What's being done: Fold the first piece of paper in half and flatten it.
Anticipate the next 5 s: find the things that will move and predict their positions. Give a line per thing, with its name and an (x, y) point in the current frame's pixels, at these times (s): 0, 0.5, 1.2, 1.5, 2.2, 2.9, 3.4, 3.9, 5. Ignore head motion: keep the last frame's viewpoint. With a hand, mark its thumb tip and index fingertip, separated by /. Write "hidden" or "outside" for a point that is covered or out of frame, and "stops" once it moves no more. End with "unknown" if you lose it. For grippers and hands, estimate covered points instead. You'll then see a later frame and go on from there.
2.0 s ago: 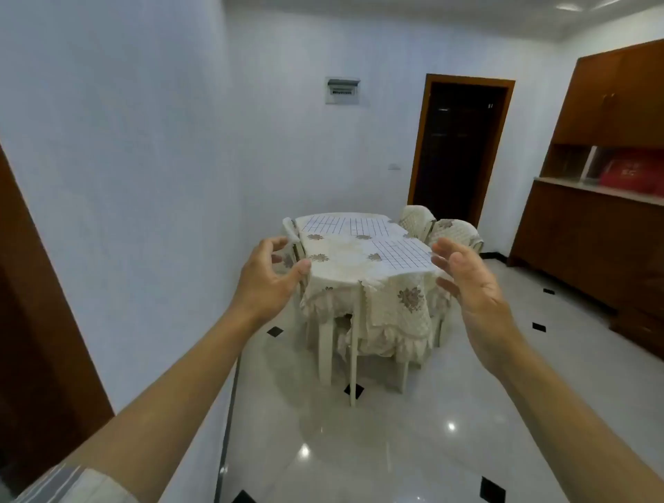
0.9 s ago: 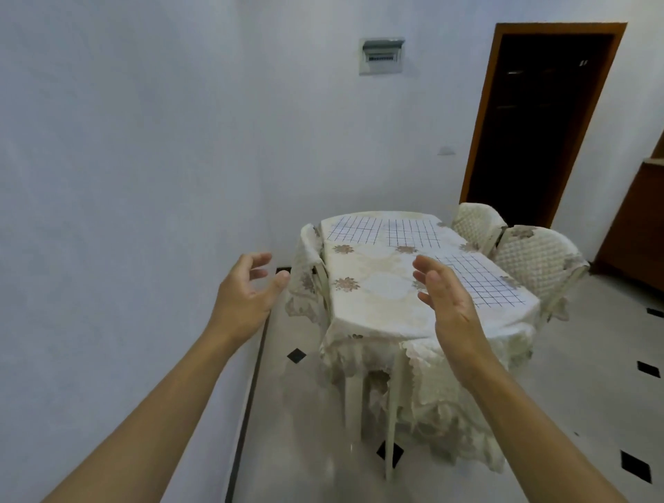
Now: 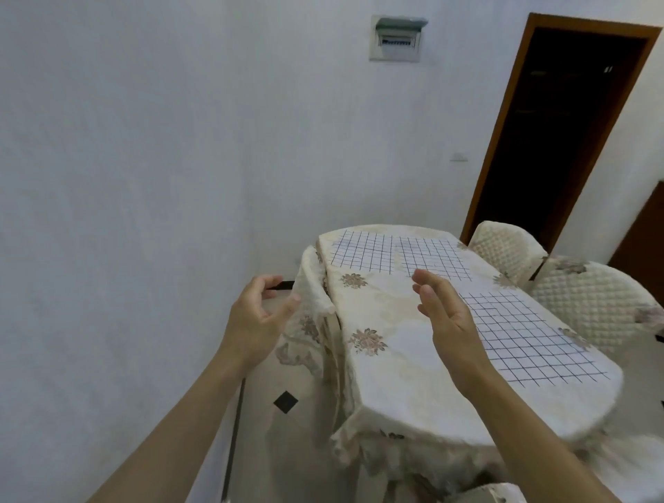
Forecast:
white grid-patterned paper: (363, 251) (363, 251) (363, 251) (363, 251) (363, 251) (363, 251) (363, 254) (364, 256) (351, 242)
left hand: (297, 291)/(283, 275) (301, 227)/(294, 216) (310, 205)/(307, 200) (315, 203)/(314, 200) (336, 215)/(337, 213) (336, 239)/(337, 237) (331, 262)/(336, 256) (328, 265)/(332, 260) (325, 222)/(324, 222)
right hand: (423, 286)/(413, 269) (379, 223)/(377, 216) (354, 202)/(357, 200) (349, 199)/(353, 197) (363, 210)/(368, 211) (354, 234)/(359, 236) (345, 265)/(354, 263) (344, 272)/(355, 266) (350, 245)/(351, 245)

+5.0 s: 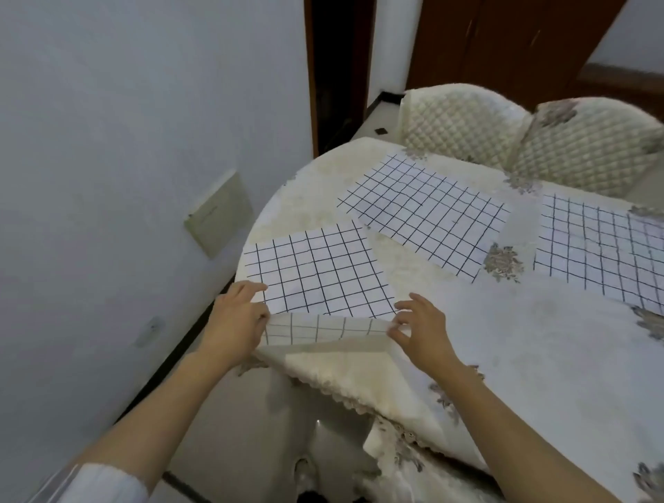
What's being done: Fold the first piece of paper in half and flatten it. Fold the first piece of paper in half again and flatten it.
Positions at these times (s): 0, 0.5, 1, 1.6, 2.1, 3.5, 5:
white grid-patterned paper: (316, 290) (305, 280) stops
left hand: (262, 323)/(263, 328) (227, 281)/(223, 282) (225, 236)/(222, 236) (249, 211)/(248, 212) (247, 217)/(248, 211) (269, 288)/(275, 254) (224, 285)/(258, 255)
right hand: (389, 332)/(393, 332) (368, 285)/(372, 285) (348, 243)/(351, 245) (355, 231)/(354, 234) (341, 240)/(355, 224) (283, 295)/(303, 262) (322, 312)/(336, 299)

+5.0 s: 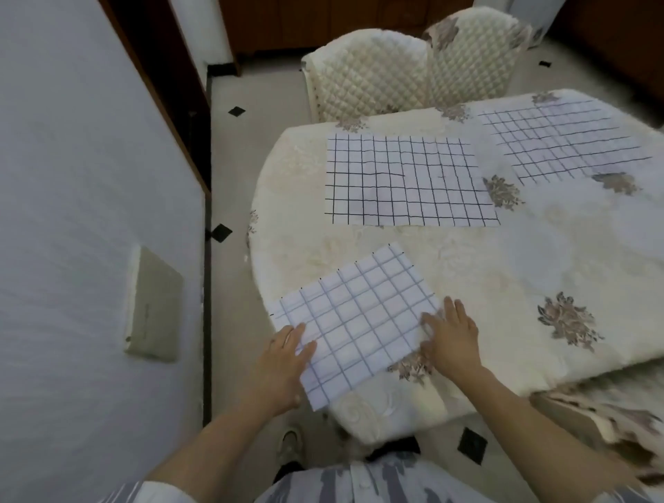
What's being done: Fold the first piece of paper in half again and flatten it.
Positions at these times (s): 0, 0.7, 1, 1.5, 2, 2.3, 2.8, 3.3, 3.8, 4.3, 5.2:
white grid-patterned paper: (355, 323) (352, 320) (354, 319) (368, 325) (394, 308) (395, 302) (399, 301) (393, 301) stops
left hand: (305, 397)/(314, 335) (289, 397)/(302, 388) (311, 399)/(313, 392) (338, 388)/(341, 390) (400, 343)/(400, 344) (423, 326)/(427, 327) (397, 308)/(413, 295) (355, 293)/(355, 269) (370, 278)/(362, 267) (362, 278)/(367, 261) (373, 307)/(393, 273)
right hand: (427, 344)/(426, 321) (340, 423)/(362, 383) (346, 418)/(372, 376) (385, 387)/(401, 373) (396, 379)/(399, 376) (399, 378)/(402, 373) (411, 363)/(409, 374) (410, 358)/(408, 369) (409, 357)/(409, 367) (409, 357)/(409, 365) (395, 343)/(428, 327)

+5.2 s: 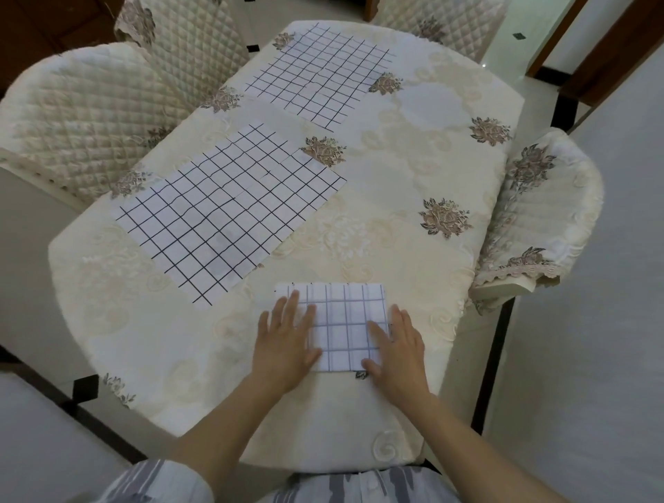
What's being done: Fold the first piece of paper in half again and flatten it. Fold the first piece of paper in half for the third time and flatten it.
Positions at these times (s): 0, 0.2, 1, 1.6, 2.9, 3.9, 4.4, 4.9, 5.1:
white grid-patterned paper: (332, 326) (330, 326) (331, 326) (330, 326) (327, 331) (341, 353) (342, 350) (347, 332) (345, 329)
left hand: (321, 347)/(309, 303) (331, 368)/(315, 317) (285, 363)/(279, 315) (287, 374)/(289, 324) (310, 380)/(308, 372) (310, 442)/(312, 358) (304, 371)/(308, 358) (303, 350)/(299, 356) (304, 346)/(299, 355)
right hand: (364, 357)/(373, 318) (352, 359)/(366, 316) (388, 334)/(386, 294) (357, 364)/(372, 313) (359, 366)/(356, 354) (372, 372)/(367, 362) (379, 379)/(368, 360) (385, 367)/(386, 365) (383, 357)/(387, 366)

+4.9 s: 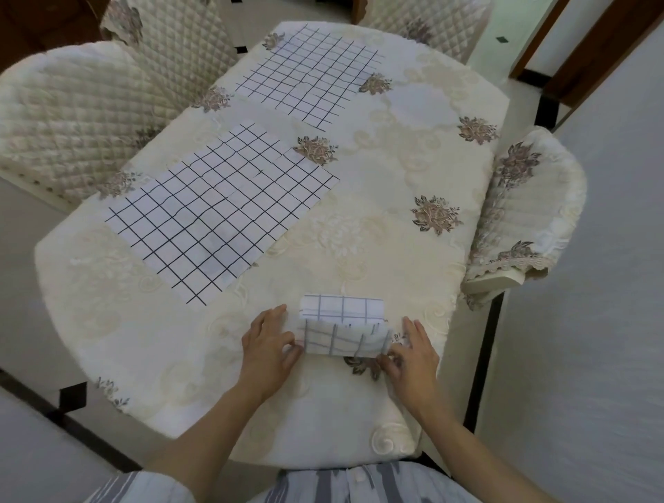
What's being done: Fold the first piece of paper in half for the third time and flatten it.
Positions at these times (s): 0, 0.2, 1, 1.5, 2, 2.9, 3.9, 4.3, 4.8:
left hand: (300, 347)/(296, 353) (301, 343)/(296, 352) (305, 337)/(299, 345) (330, 340)/(345, 302) (325, 345)/(324, 289) (313, 346)/(327, 307) (345, 365)/(358, 329) (362, 355)/(369, 332) (341, 330)/(341, 336)
right hand: (381, 361)/(382, 360) (380, 351)/(384, 360) (381, 344)/(387, 354) (353, 342)/(363, 297) (374, 346)/(385, 295) (386, 353)/(384, 334) (362, 356)/(379, 313) (370, 355)/(380, 311) (371, 347)/(366, 337)

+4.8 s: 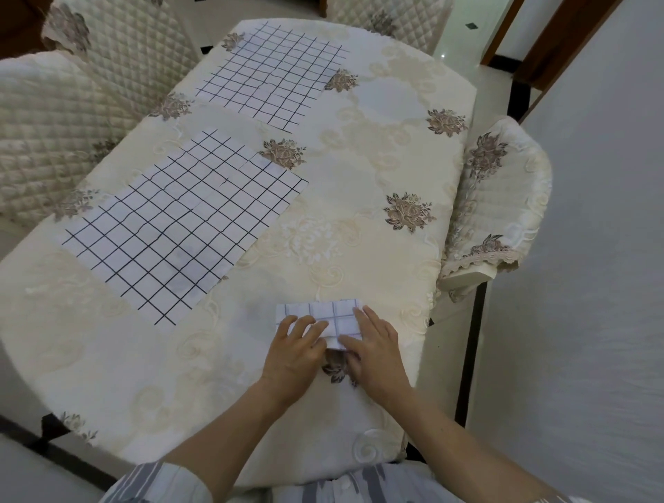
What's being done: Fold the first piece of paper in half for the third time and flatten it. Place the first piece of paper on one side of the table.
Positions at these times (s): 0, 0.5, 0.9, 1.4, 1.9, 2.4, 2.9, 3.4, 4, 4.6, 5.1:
white grid-patterned paper: (320, 325) (324, 327) (310, 332) (305, 352) (315, 359) (339, 366) (411, 333) (483, 280) (548, 185) (507, 119) (503, 71)
left hand: (316, 341)/(316, 346) (301, 338)/(304, 348) (262, 350)/(260, 352) (290, 355)/(282, 363) (284, 354)/(280, 361) (297, 375)/(296, 379) (359, 324)/(339, 282) (443, 268)/(406, 234) (498, 150)/(469, 149) (456, 112)/(428, 124) (473, 85)/(446, 96)
right hand: (348, 354)/(343, 344) (344, 349)/(344, 352) (346, 355)/(351, 358) (321, 357)/(325, 356) (347, 357)/(344, 351) (361, 353)/(361, 353) (439, 331)/(453, 344) (510, 278)/(511, 281) (563, 183)/(588, 187) (523, 112)/(528, 115) (512, 64)/(519, 68)

